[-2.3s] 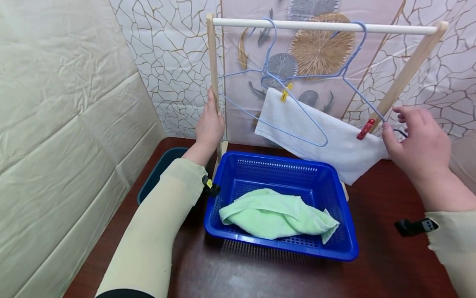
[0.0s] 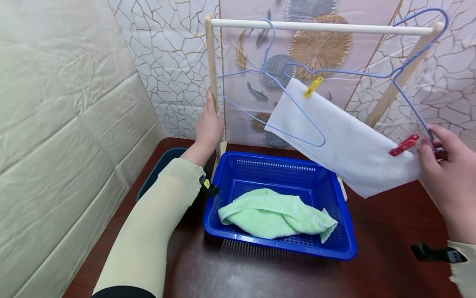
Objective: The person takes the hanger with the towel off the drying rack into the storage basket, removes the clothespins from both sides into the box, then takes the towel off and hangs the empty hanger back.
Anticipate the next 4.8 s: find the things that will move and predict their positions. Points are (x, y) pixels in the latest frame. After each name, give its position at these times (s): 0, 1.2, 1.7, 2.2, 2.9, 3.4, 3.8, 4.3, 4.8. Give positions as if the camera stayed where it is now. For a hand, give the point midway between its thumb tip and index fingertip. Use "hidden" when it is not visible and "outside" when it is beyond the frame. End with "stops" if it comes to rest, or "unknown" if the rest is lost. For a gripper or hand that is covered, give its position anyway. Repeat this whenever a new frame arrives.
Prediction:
blue wire hanger: (379, 91) (442, 143) (429, 150) (414, 159) (350, 152) (320, 149) (306, 144) (299, 139) (296, 135)
white towel: (344, 145) (386, 186) (381, 193) (373, 202) (345, 200) (321, 195) (312, 191) (305, 185) (301, 183)
yellow clothespin: (313, 87) (359, 134) (346, 145) (331, 157) (283, 163) (263, 164) (251, 161) (244, 154) (240, 151)
red clothespin: (404, 146) (458, 202) (451, 205) (442, 209) (394, 191) (369, 182) (354, 176) (345, 172) (342, 169)
left hand: (219, 100) (220, 118) (220, 119) (219, 122) (221, 135) (237, 156) (249, 165) (249, 156) (248, 152)
right hand: (428, 134) outside unknown

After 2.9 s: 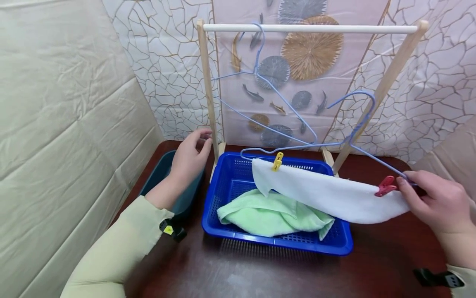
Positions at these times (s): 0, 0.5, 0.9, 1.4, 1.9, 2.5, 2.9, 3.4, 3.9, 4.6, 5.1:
blue wire hanger: (342, 149) (313, 147) (300, 142) (293, 138) (290, 134) (287, 133) stops
white towel: (329, 193) (308, 189) (299, 187) (293, 182) (289, 179) (287, 178) (286, 177) (285, 178) (284, 179) (280, 178) (280, 178)
yellow clothespin: (277, 161) (258, 163) (247, 160) (240, 154) (236, 152) (233, 153) (232, 152) (231, 155) (228, 156) (227, 154) (224, 152)
red clothespin: (386, 186) (361, 179) (347, 173) (338, 169) (335, 166) (333, 166) (331, 165) stops
left hand: (217, 136) (232, 156) (245, 164) (245, 156) (243, 152) (241, 154) (239, 153) (238, 156) (236, 157) (228, 149) (224, 146)
right hand: (404, 180) (375, 173) (360, 167) (352, 163) (348, 160) (346, 159) (343, 157) stops

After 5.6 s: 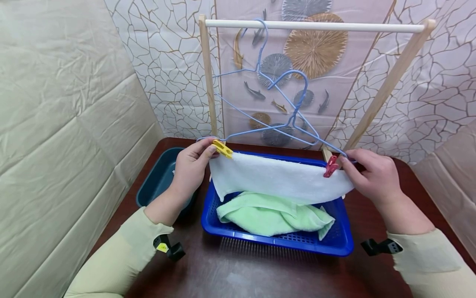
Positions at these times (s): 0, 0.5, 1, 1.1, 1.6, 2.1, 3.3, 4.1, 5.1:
yellow clothespin: (222, 149) (221, 148) (219, 150) (218, 151) (215, 154) (211, 156) (194, 154) (187, 154) hidden
left hand: (222, 143) (220, 141) (220, 144) (221, 145) (219, 150) (215, 151) (202, 152) (197, 154) (195, 163)

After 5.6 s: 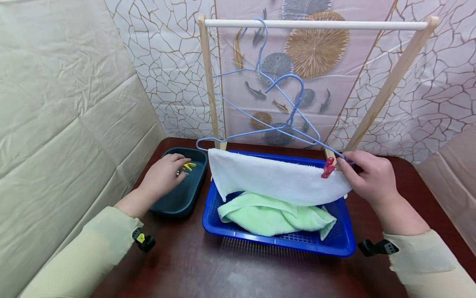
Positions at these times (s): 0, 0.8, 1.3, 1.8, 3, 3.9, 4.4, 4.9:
left hand: (194, 165) (193, 170) (192, 176) (191, 179) (186, 186) (185, 180) (186, 176) (190, 176)

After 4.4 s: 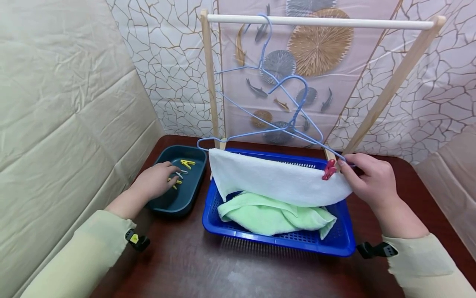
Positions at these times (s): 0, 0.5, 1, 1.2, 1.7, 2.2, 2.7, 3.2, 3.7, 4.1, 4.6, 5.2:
white towel: (280, 180) (280, 180) (279, 180) (280, 180) (280, 179) (281, 179) (281, 179) (281, 179) (281, 181) (282, 181) (285, 183) (300, 189)
left hand: (185, 175) (190, 174) (189, 174) (190, 175) (194, 176) (201, 177) (208, 179) (221, 179) (239, 181) (254, 179) (275, 174) (302, 171)

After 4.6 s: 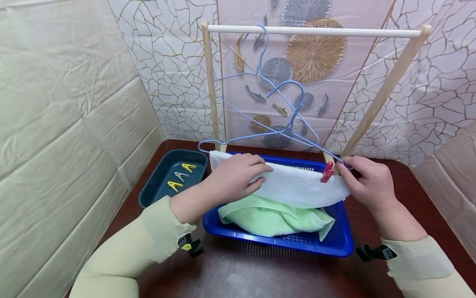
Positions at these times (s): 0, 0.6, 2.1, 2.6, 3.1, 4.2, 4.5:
white towel: (283, 184) (297, 190) (256, 172) stops
left hand: (273, 175) (299, 172) (331, 167) (329, 170) (330, 170) (327, 165) (325, 163)

